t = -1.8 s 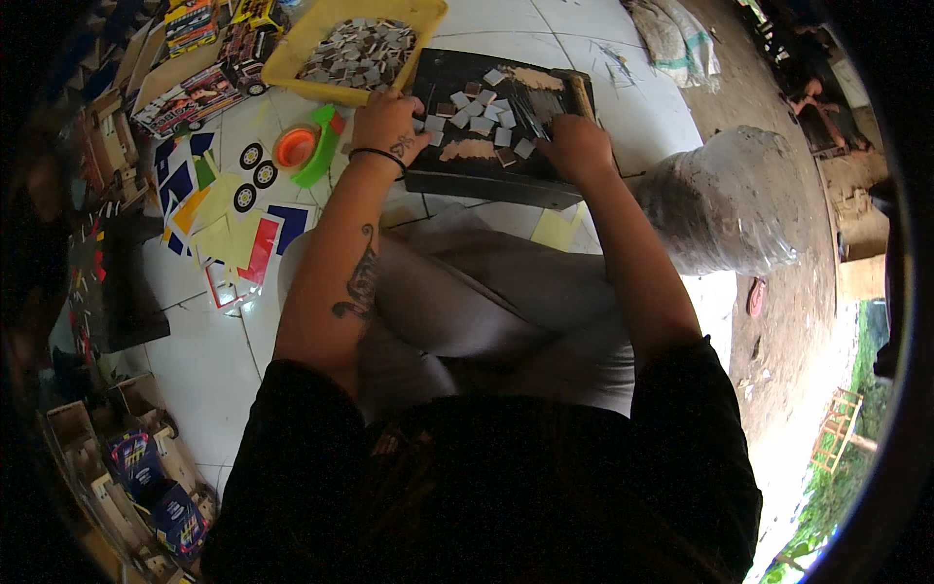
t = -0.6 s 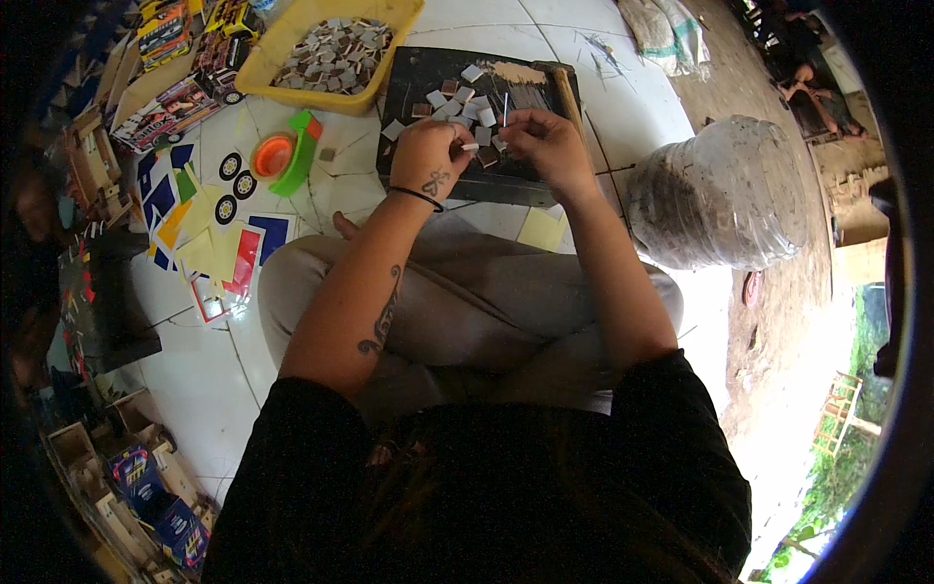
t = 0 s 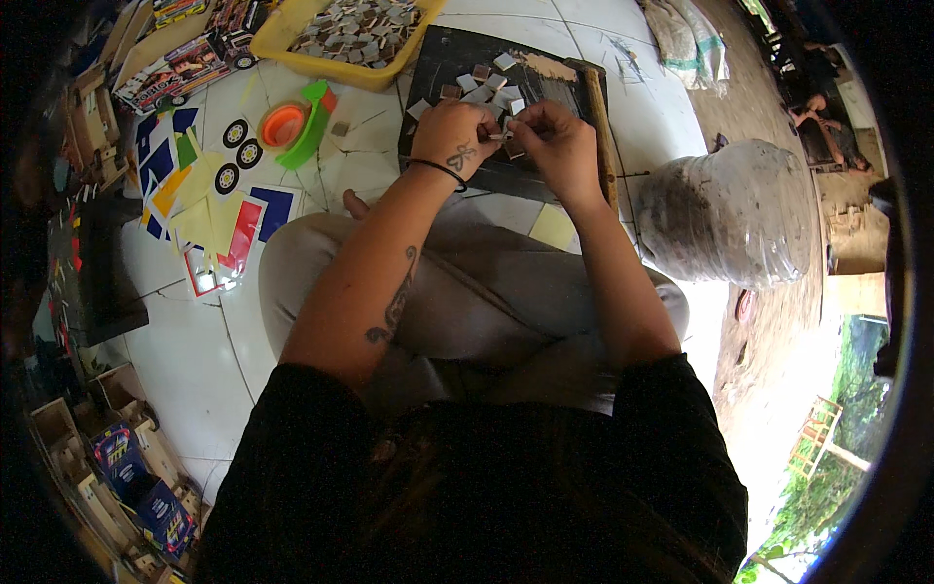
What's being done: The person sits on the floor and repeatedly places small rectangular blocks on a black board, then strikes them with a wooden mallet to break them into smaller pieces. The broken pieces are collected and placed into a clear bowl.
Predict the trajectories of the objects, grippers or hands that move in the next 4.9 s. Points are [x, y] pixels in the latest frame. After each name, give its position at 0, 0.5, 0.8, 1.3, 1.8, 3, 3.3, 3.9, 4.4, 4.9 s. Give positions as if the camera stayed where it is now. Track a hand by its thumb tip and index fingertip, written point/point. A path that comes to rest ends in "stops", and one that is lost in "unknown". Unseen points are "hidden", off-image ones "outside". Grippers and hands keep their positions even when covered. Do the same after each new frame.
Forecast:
wooden-handled hammer: [600, 124] [600, 124] [600, 124] [618, 147] [592, 205] [582, 207] [587, 202] [583, 198] [607, 136] [594, 93]
small grey square tile: [495, 137] [497, 136] [496, 131] [495, 131] [496, 129] [509, 128] [509, 126] [508, 127] [412, 75] hidden
left hand: [499, 144]/[487, 132] [497, 143]/[490, 132] [502, 137]/[496, 129] [504, 133]/[496, 130] [503, 132]/[493, 129] [508, 136]/[500, 128] [505, 136]/[499, 129] [504, 138]/[497, 131] [409, 67]/[401, 65] [418, 118]/[406, 98]
right hand: [513, 126]/[520, 124] [510, 130]/[515, 125] [507, 131]/[514, 125] [605, 179]/[626, 145] [603, 300]/[618, 246] [605, 305]/[615, 254] [607, 303]/[617, 252] [602, 301]/[613, 252] [611, 200]/[616, 154] [564, 141]/[565, 138]

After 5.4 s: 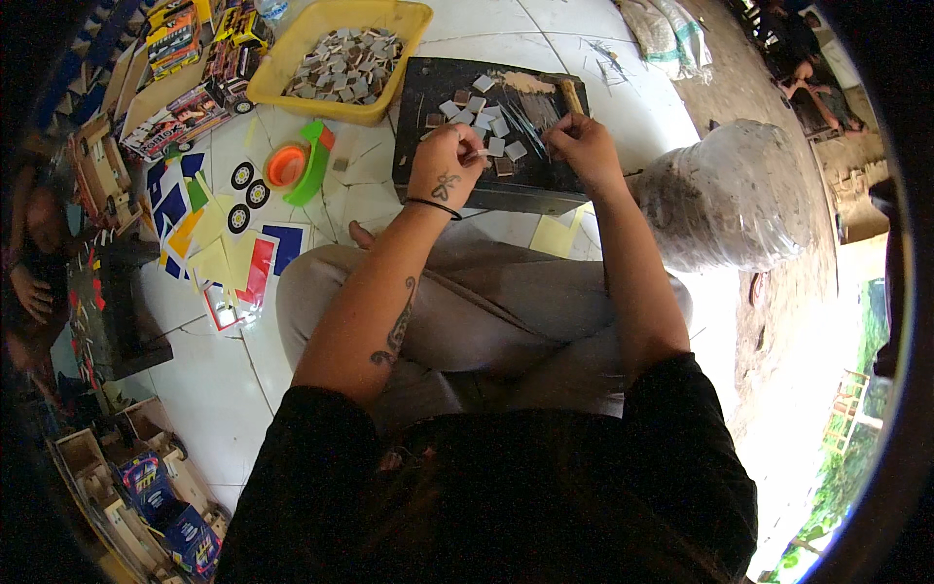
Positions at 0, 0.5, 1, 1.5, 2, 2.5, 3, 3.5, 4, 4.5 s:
wooden-handled hammer: [572, 99] [572, 99] [572, 99] [572, 99] [586, 167] [565, 192] [582, 190] [576, 190] [576, 191] [594, 145]
thin metal pin: [556, 128] [501, 144] [493, 145] hidden hidden hidden hidden hidden hidden hidden
right hand: [546, 133]/[548, 132] [505, 140]/[511, 137] [497, 144]/[506, 143] [542, 153]/[558, 122] [606, 239]/[613, 197] [599, 296]/[602, 239] [609, 286]/[616, 232] [606, 292]/[609, 238] [603, 290]/[602, 236] [604, 210]/[604, 164]

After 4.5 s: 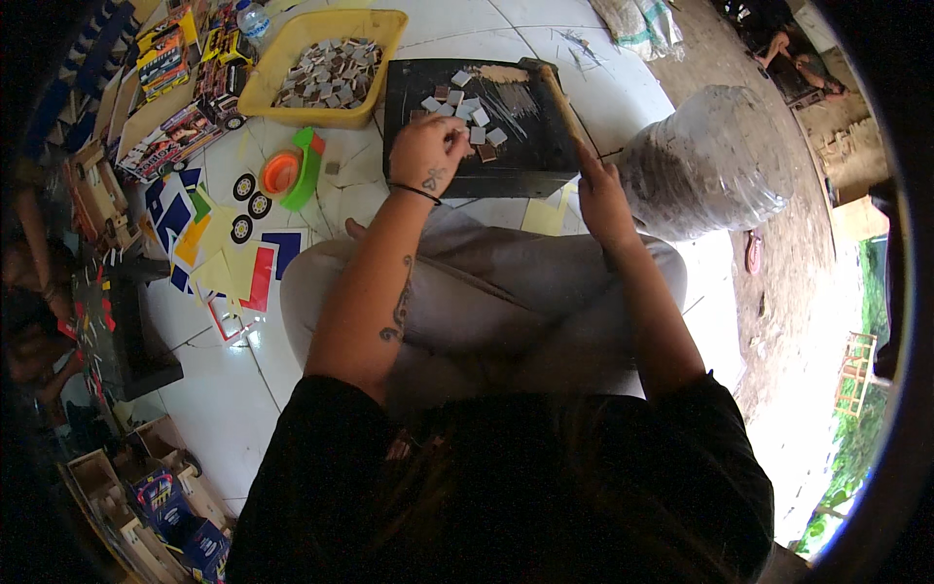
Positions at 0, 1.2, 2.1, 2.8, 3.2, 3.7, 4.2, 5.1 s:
wooden-handled hammer: [571, 124] [558, 122] [558, 122] [558, 122] [558, 122] [549, 160] [543, 179] [589, 144]
left hand: [462, 134]/[456, 127] [471, 151]/[464, 138] [465, 151]/[460, 143] [468, 148]/[461, 143] stops
right hand: [587, 186]/[582, 142] [515, 131]/[526, 124] [482, 130]/[487, 126] [477, 138]/[480, 131] [540, 153]/[560, 103] [596, 249]/[594, 202] [593, 265]/[590, 210] [604, 202]/[608, 155]

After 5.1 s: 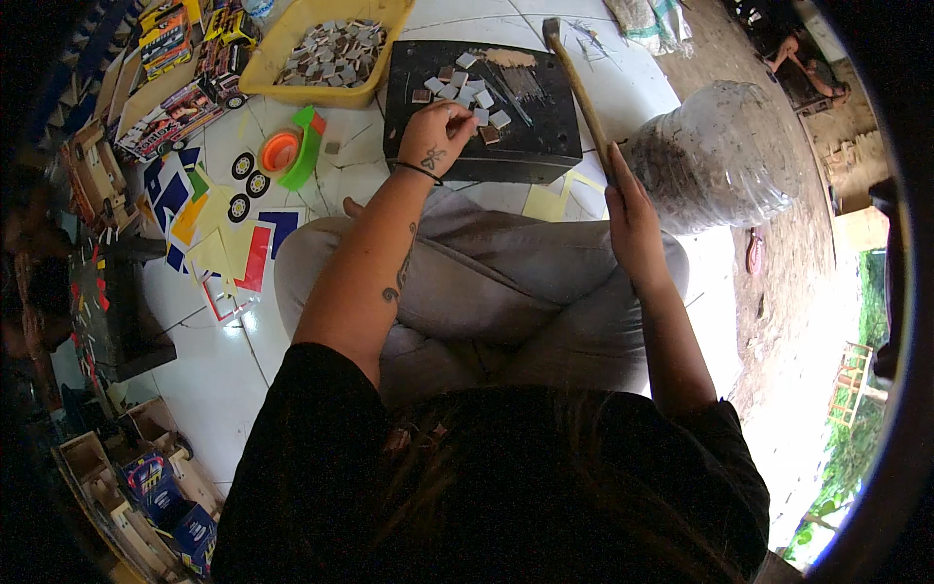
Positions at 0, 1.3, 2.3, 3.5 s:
wooden-handled hammer: [595, 126] [542, 81] stops
small grey square tile: [468, 124] hidden [313, 97] [472, 131]
left hand: [474, 124]/[469, 118] [315, 89]/[306, 94] [338, 104]/[325, 99] [470, 140]/[467, 132]
right hand: [608, 189]/[613, 142] [567, 115]/[564, 90] [619, 85]/[593, 74] [485, 115]/[487, 110]

